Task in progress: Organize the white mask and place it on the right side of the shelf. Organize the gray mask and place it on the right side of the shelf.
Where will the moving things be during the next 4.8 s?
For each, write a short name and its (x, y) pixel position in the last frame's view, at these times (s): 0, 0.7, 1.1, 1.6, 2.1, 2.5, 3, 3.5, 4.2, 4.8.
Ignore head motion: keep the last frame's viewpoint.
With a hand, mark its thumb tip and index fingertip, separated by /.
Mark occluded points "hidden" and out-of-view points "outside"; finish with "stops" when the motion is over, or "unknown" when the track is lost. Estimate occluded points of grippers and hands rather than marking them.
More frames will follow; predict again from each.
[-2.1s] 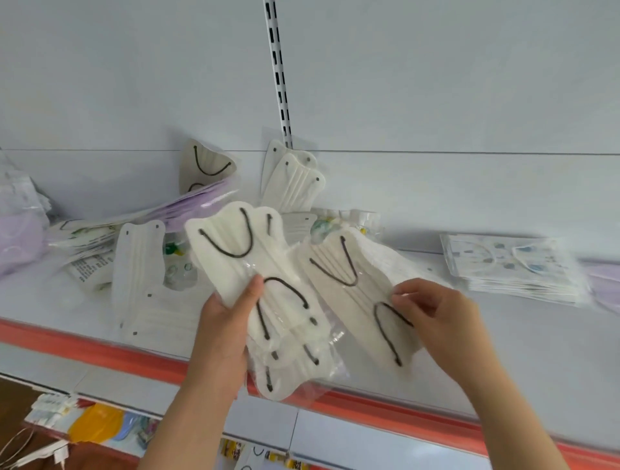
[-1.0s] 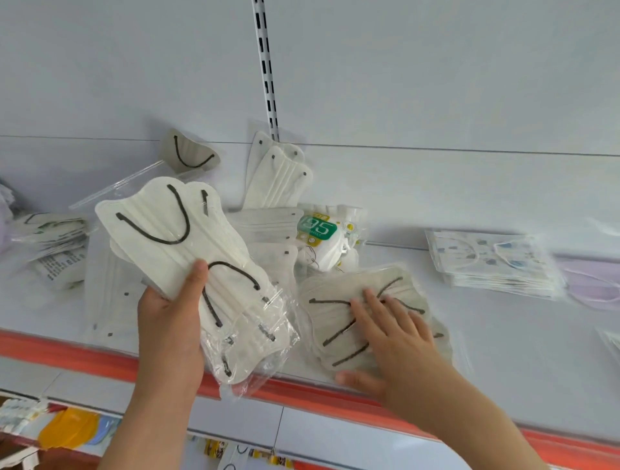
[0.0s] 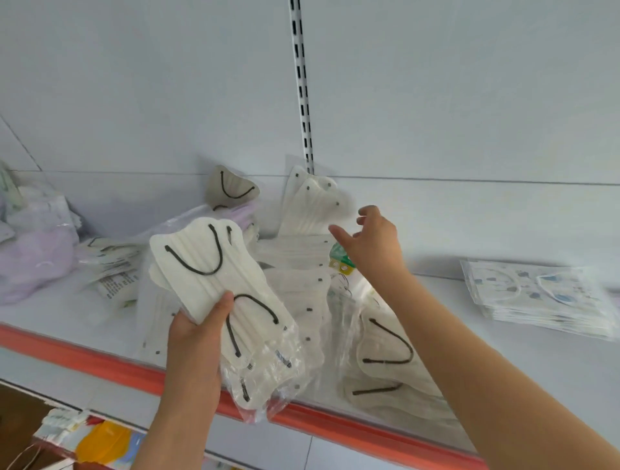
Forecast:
stack of white masks with black loops: (228, 300) (236, 302) (274, 301) (350, 248) (498, 298) outside (592, 375) (546, 377) (529, 373) (529, 373)
stack of gray masks with black loops: (397, 363) (397, 363) (397, 363) (397, 363) (397, 363) (397, 363) (398, 372) (388, 370) (405, 268) (418, 317)
pair of white masks with black loops: (312, 204) (278, 273) (359, 250) (379, 264) hidden hidden hidden hidden hidden hidden
left hand: (231, 293)/(227, 284) (219, 270)/(234, 263) (270, 279)/(268, 264) (372, 275)/(365, 253) (492, 346)/(485, 303) (608, 397)/(596, 364) (475, 428)/(461, 338) (432, 406)/(430, 326) (432, 269)/(416, 250) (420, 313)/(407, 294)
right hand: (327, 227)/(351, 216) (350, 294)/(290, 286) (403, 285)/(363, 254) (403, 277)/(443, 197) (524, 277)/(510, 261) outside outside (603, 414)/outside (507, 354)/(539, 301) (431, 305)/(440, 304)

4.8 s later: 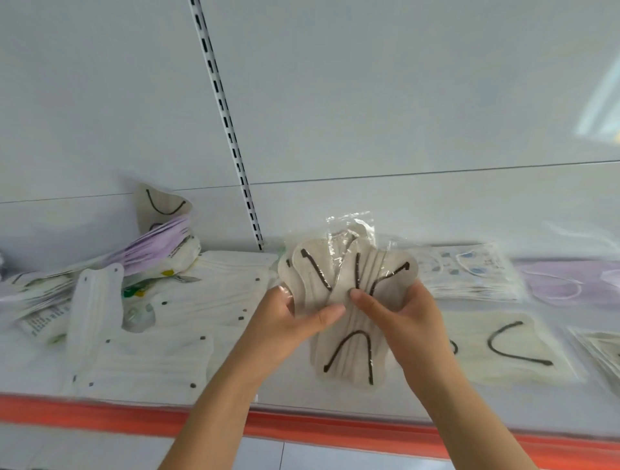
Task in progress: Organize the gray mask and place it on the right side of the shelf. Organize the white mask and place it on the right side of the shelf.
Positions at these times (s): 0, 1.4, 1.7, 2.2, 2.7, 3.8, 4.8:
stack of gray masks with black loops: (351, 305) (314, 312) (304, 294) (360, 270) (368, 278) outside hidden
bunch of wrapped white masks: (194, 320) (228, 319) (227, 320) (281, 292) (269, 301) (269, 301) (290, 290)
left hand: (342, 299)/(334, 284) (199, 361)/(184, 310) (183, 349)/(166, 339) (241, 320)/(242, 287) (330, 302)/(328, 268) (533, 396)/(521, 349) (227, 301)/(218, 268)
right hand: (354, 291)/(365, 289) (303, 318)/(308, 306) (291, 299)/(297, 291) (356, 278)/(359, 271) (377, 285)/(384, 267) outside (288, 265)/(296, 266)

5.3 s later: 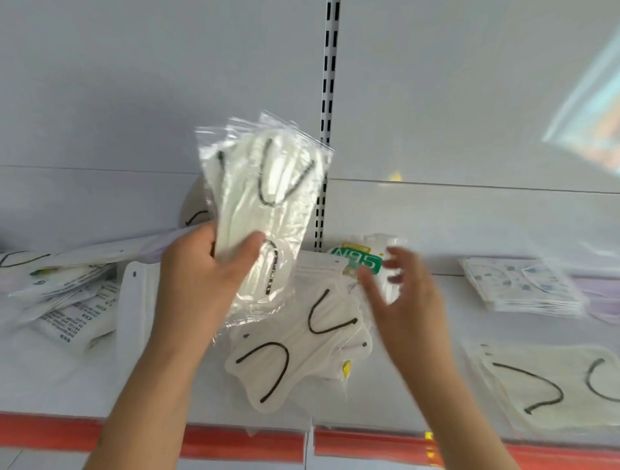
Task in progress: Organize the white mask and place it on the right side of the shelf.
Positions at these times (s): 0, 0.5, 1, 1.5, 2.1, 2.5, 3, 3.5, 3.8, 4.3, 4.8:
bunch of wrapped white masks: (262, 218) (210, 244) (224, 240) (286, 300) (235, 291) (269, 310) (217, 288) (162, 289) (149, 294) (287, 274) (436, 286)
left hand: (261, 233)/(256, 248) (210, 246)/(209, 255) (224, 243)/(223, 247) (285, 273)/(273, 255) (235, 276)/(225, 255) (261, 294)/(251, 274) (205, 266)/(199, 248) (155, 277)/(137, 256) (142, 281)/(124, 258) (302, 288)/(303, 261) (401, 342)/(386, 305)
right hand: (359, 266)/(386, 250) (372, 267)/(370, 259) (432, 227)/(429, 231) (315, 246)/(327, 233) (436, 240)/(429, 255) (344, 292)/(336, 268) (366, 236)/(365, 251) (282, 283)/(285, 259) (354, 219)/(349, 228) (308, 263)/(341, 210) (457, 269)/(450, 248)

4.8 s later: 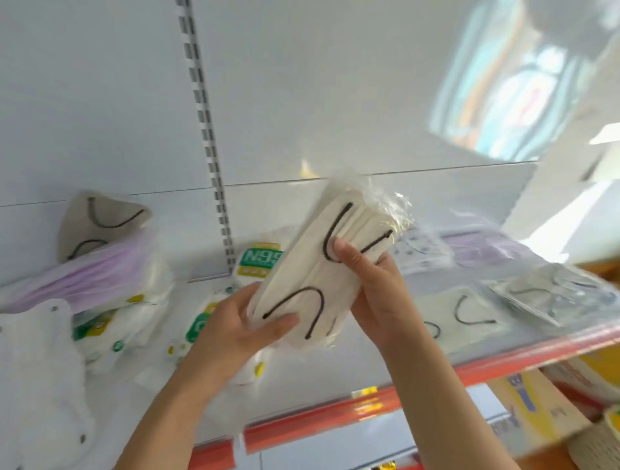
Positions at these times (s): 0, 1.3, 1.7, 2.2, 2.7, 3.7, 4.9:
bunch of wrapped white masks: (325, 266) (354, 344) stops
small stack of wrapped white masks: (41, 383) (41, 383) (41, 383) outside outside outside (112, 299)
left hand: (299, 322)/(288, 294) (99, 356)/(103, 332) (31, 397)/outside outside outside outside (109, 310)/(118, 293)
right hand: (331, 248)/(327, 232) (150, 301)/(167, 252) (53, 357)/(58, 293) outside outside outside (150, 325)/(184, 317)

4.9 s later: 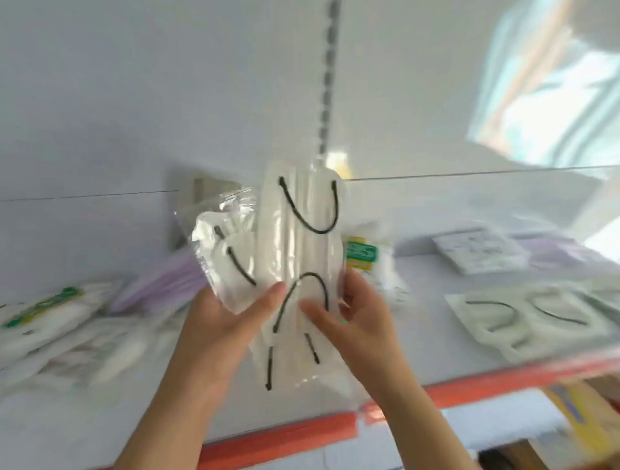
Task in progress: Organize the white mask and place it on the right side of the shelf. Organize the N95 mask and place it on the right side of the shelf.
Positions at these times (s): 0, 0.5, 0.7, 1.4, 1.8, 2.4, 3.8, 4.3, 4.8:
small stack of wrapped white masks: (286, 271) (482, 307) (521, 296) (558, 309) (558, 309) (558, 309) (521, 318) (514, 316) (444, 330)
N95 mask pack: (325, 320) (325, 320) (325, 320) (335, 319) (361, 286) (399, 238) (405, 243) stops
N95 mask pack: (366, 262) (366, 262) (366, 262) (366, 262) (366, 262) (402, 274) (394, 275) stops
left hand: (297, 279)/(287, 267) (471, 317)/(461, 302) (491, 289)/(479, 270) (347, 309)/(295, 291) (341, 253)/(334, 276) (397, 238)/(384, 248) (533, 318)/(514, 302) (539, 316)/(509, 294) (442, 322)/(389, 276)
right hand: (311, 298)/(331, 293) (493, 274)/(498, 268) (560, 269)/(577, 263) (400, 294)/(414, 316) (379, 278)/(389, 266) (410, 234)/(414, 232) (536, 290)/(551, 273) (538, 296)/(558, 285) (485, 307)/(481, 280)

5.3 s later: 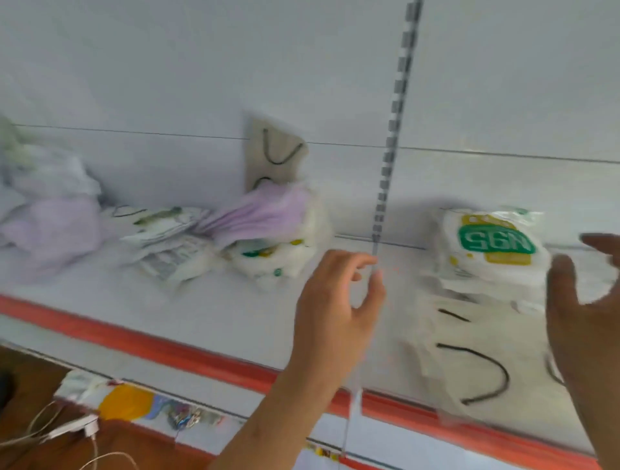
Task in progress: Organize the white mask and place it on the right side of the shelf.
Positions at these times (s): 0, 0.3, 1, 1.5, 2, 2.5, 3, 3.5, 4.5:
stack of purple masks: (260, 215) (261, 213) (220, 178) (252, 214) (201, 247) (218, 250) (240, 253) (275, 250) (478, 256)
few off-white wrapped masks: hidden hidden (247, 183) (249, 212) (252, 254) (292, 277) (277, 290) (263, 302) (263, 302)
left hand: (377, 272)/(372, 260) (248, 238)/(232, 217) (217, 196)/(214, 210) (209, 244)/(213, 193) (183, 225)/(206, 222) unknown
right hand: (566, 248)/(581, 243) (281, 191)/(318, 195) (261, 164)/(255, 164) (238, 190)/(248, 188) (216, 219)/(201, 222) (249, 308)/(258, 289) (221, 258)/(229, 255) (306, 271)/(320, 248) (514, 242)/(513, 219)

